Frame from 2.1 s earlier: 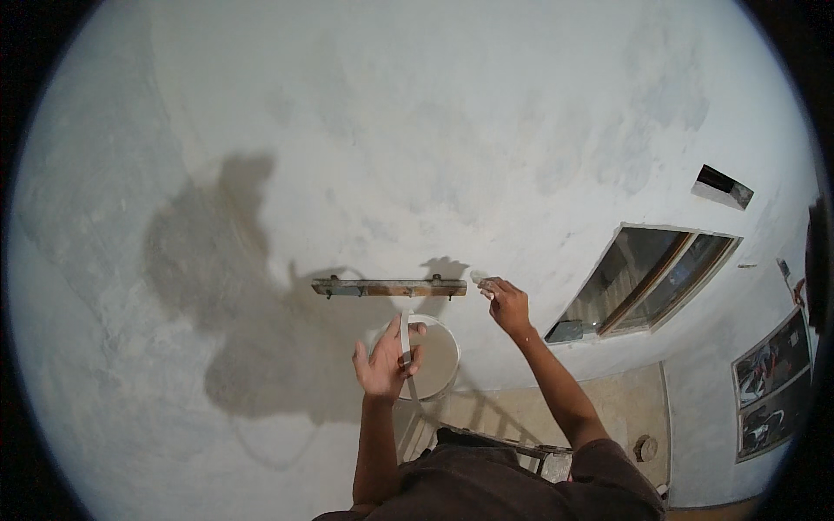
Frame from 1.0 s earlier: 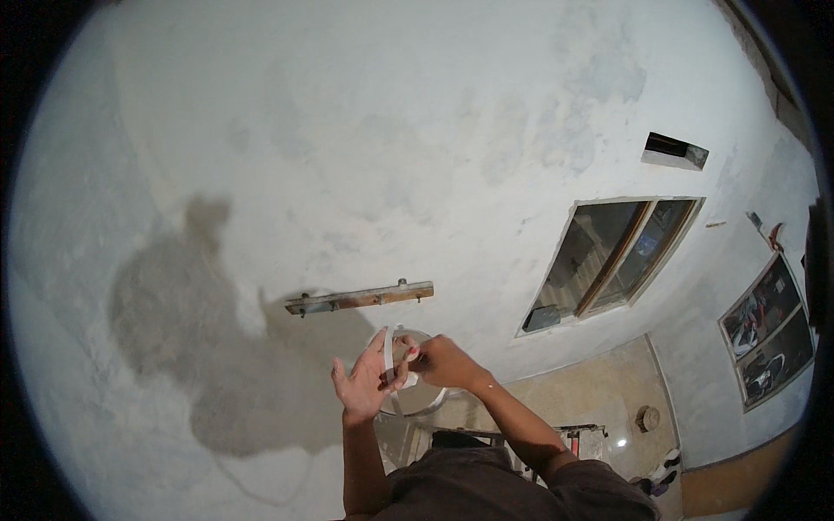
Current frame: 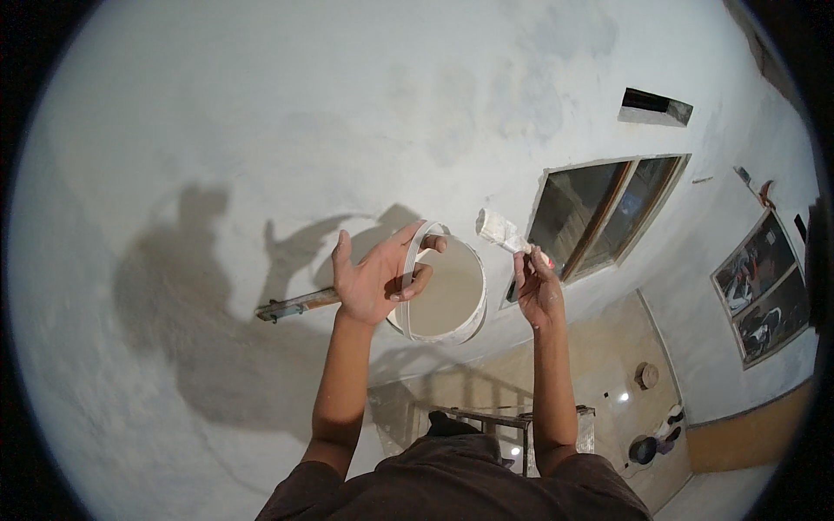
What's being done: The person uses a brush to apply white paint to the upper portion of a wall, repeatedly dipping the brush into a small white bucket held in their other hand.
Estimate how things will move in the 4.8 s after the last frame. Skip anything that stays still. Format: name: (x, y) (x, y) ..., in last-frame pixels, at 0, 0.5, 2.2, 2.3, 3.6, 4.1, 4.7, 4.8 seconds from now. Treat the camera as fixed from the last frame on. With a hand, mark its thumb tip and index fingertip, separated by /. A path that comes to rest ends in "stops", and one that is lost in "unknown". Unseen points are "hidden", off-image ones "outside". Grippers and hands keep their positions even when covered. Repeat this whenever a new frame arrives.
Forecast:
small white paint bucket: (438, 294) (454, 283) (444, 270) (444, 271) (462, 283) (484, 289) stops
paintbrush with red-tipped wooden handle: (511, 238) (558, 190) (533, 141) (534, 132) (519, 157) (525, 153) (537, 125) (540, 148)
left hand: (327, 232)/(438, 225) (366, 214)/(462, 223) (369, 197)/(454, 214) (370, 197)/(455, 215) (406, 242)/(467, 221) (431, 205)/(486, 218) stops
right hand: (539, 251)/(531, 248) (578, 206)/(574, 202) (552, 152)/(540, 143) (552, 140)/(541, 131) (541, 159)/(527, 153) (545, 162)/(528, 152) (562, 148)/(542, 129) (563, 160)/(545, 147)

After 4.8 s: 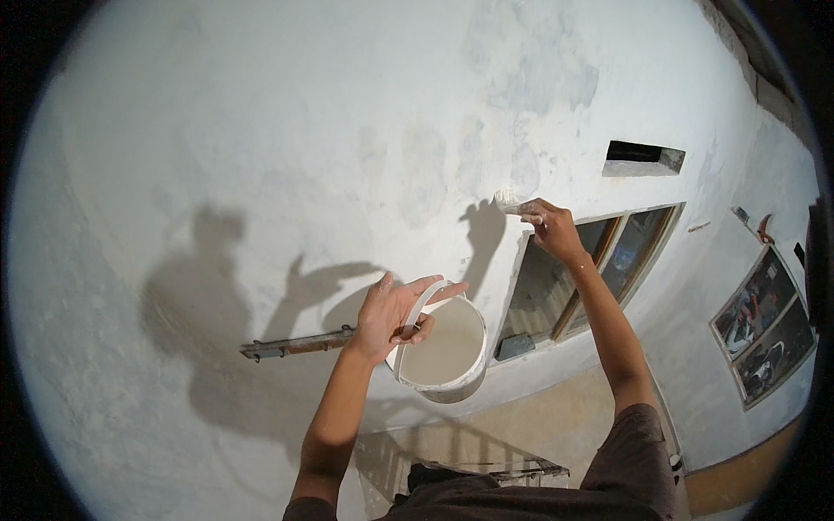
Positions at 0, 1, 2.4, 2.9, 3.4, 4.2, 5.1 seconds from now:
small white paint bucket: (442, 348) (451, 349) (429, 356) (424, 351) (424, 348) (427, 347) (432, 351)
paintbrush with red-tipped wooden handle: (516, 208) (541, 102) (414, 365) (444, 317) (454, 316) (471, 309) (535, 114)
left hand: (385, 266)/(448, 279) (403, 258)/(454, 279) (385, 263)/(416, 284) (374, 264)/(407, 282) (372, 259)/(406, 277) (370, 266)/(404, 276) (376, 254)/(425, 278)
right hand: (540, 219)/(521, 207) (555, 137)/(541, 115) (423, 373)/(421, 366) (463, 301)/(458, 302) (485, 309)/(476, 304) (499, 313)/(488, 313) (558, 130)/(548, 119)

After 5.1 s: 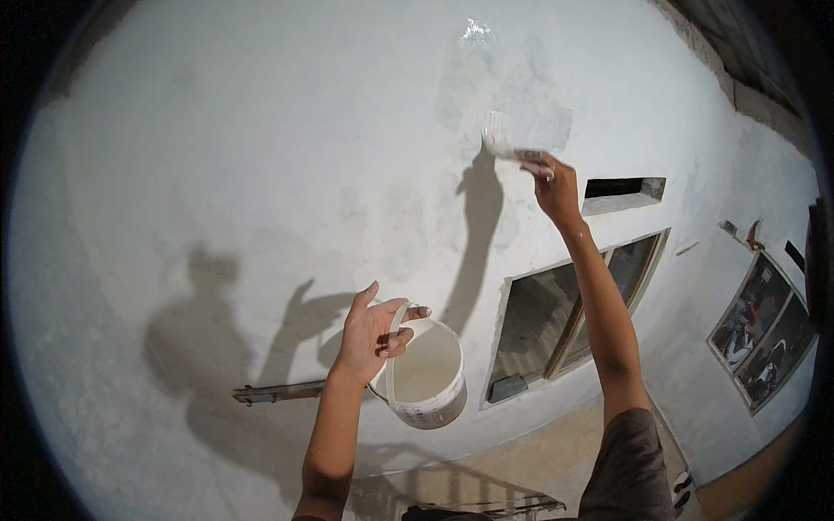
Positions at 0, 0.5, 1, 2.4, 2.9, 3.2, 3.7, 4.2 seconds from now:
paintbrush with red-tipped wooden handle: (513, 152) (519, 86) (510, 124) (505, 108) (497, 152) (483, 147) (499, 108) (490, 185)
right hand: (535, 165)/(526, 156) (534, 100)/(523, 84) (523, 127)/(515, 117) (514, 118)/(503, 108) (504, 160)/(491, 155) (507, 164)/(487, 152) (515, 135)/(499, 119) (501, 192)/(487, 187)

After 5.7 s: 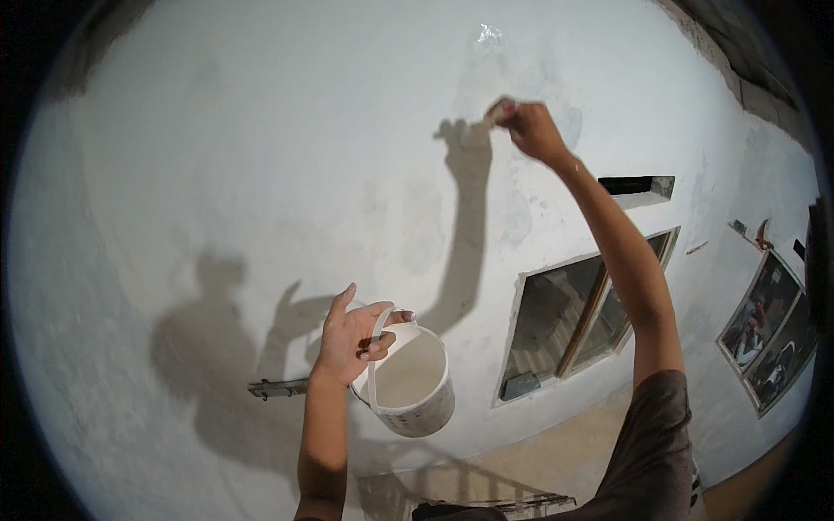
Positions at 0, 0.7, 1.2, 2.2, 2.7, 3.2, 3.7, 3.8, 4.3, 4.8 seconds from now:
paintbrush with red-tipped wooden handle: (493, 119) (499, 233) (422, 364) (438, 352) (460, 339) (531, 155) (490, 120) (482, 108) (494, 123) (488, 136)
left hand: (353, 280)/(406, 307) (358, 288)/(406, 312) (358, 305)/(401, 330) (341, 303)/(400, 322) (332, 292)/(401, 316) (327, 284)/(398, 315) (329, 282)/(407, 314) (331, 281)/(408, 314) (332, 283)/(402, 314) (335, 286)/(402, 314)
right hand: (511, 122)/(501, 118) (518, 237)/(510, 234) (427, 371)/(416, 368) (461, 343)/(454, 342) (488, 340)/(480, 337) (550, 171)/(550, 160) (507, 131)/(496, 120) (502, 110)/(491, 101) (506, 122)/(498, 118) (509, 136)/(499, 130)

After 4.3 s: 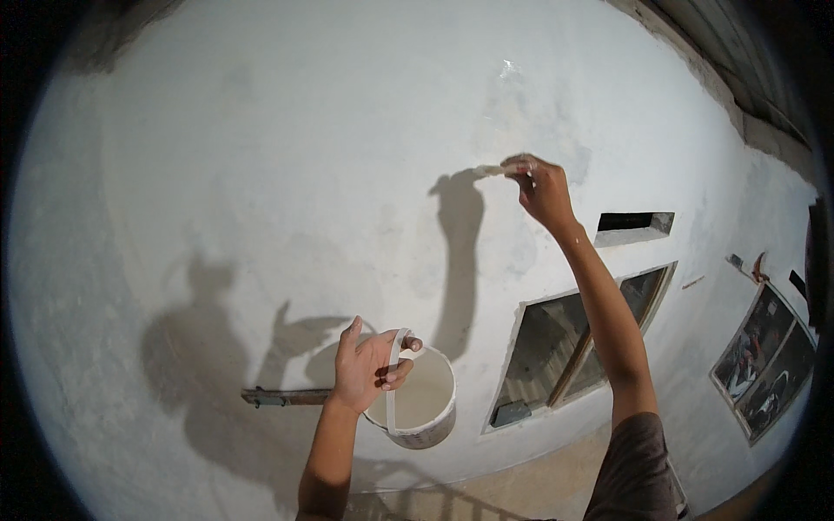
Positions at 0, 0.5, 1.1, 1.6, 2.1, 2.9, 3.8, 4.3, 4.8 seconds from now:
small white paint bucket: (416, 396) (413, 396) (410, 394) (415, 396) (410, 390) (386, 382) (393, 370) (401, 375) (407, 356)
paintbrush with red-tipped wooden handle: (503, 169) (496, 181) (503, 142) (517, 77) (507, 265) (401, 402) (407, 368) (395, 367) (345, 335)
left hand: (350, 314)/(412, 345) (352, 316)/(411, 345) (353, 316)/(412, 344) (351, 316)/(411, 345) (355, 323)/(411, 347) (356, 344)/(395, 350) (361, 334)/(396, 352) (382, 356)/(372, 357) (391, 354)/(366, 342)
right hand: (514, 169)/(507, 165) (516, 182)/(507, 177) (524, 152)/(513, 145) (531, 85)/(521, 78) (526, 270)/(518, 264) (410, 410)/(400, 408) (405, 358)/(402, 369) (402, 346)/(394, 356) (363, 314)/(353, 321)

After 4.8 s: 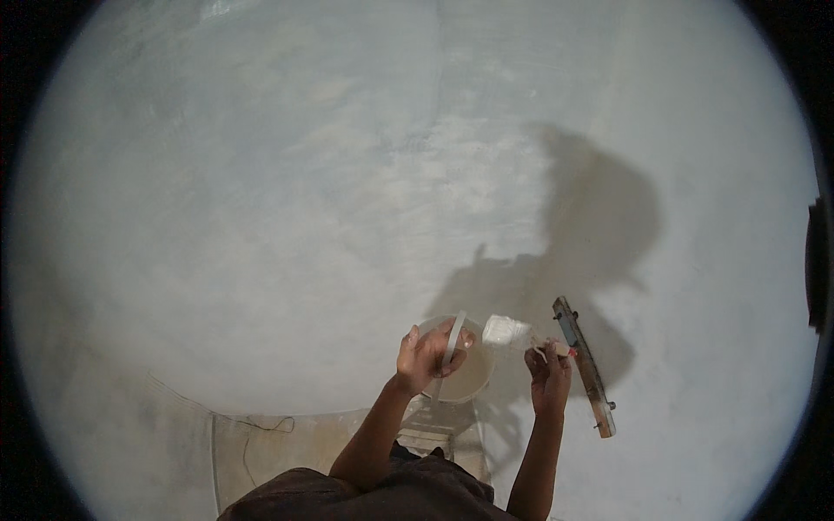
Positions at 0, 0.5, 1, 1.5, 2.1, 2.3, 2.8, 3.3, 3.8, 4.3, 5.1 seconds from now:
small white paint bucket: (451, 361) (442, 348) (428, 346) (426, 342) (417, 341) (423, 339) (416, 343) (422, 338) (420, 341) stops
paintbrush with red-tipped wooden handle: (524, 337) (509, 220) (468, 223) (452, 163) (439, 141) (452, 197) (454, 146) (455, 200) (449, 245) (434, 138) (428, 168)
left hand: (412, 327)/(471, 335) (401, 315)/(454, 310) (380, 318)/(435, 313) (383, 314)/(435, 315) (378, 314)/(430, 316) (383, 314)/(434, 313) (378, 316)/(430, 320) (381, 313)/(433, 313) (381, 317)/(429, 317) stops
right hand: (553, 346)/(546, 342) (509, 232)/(511, 217) (474, 236)/(473, 226) (462, 191)/(456, 177) (443, 150)/(437, 139) (457, 219)/(452, 208) (465, 154)/(455, 141) (467, 206)/(454, 197) (456, 248)/(449, 242) (445, 151)/(435, 142) (434, 189)/(428, 184)

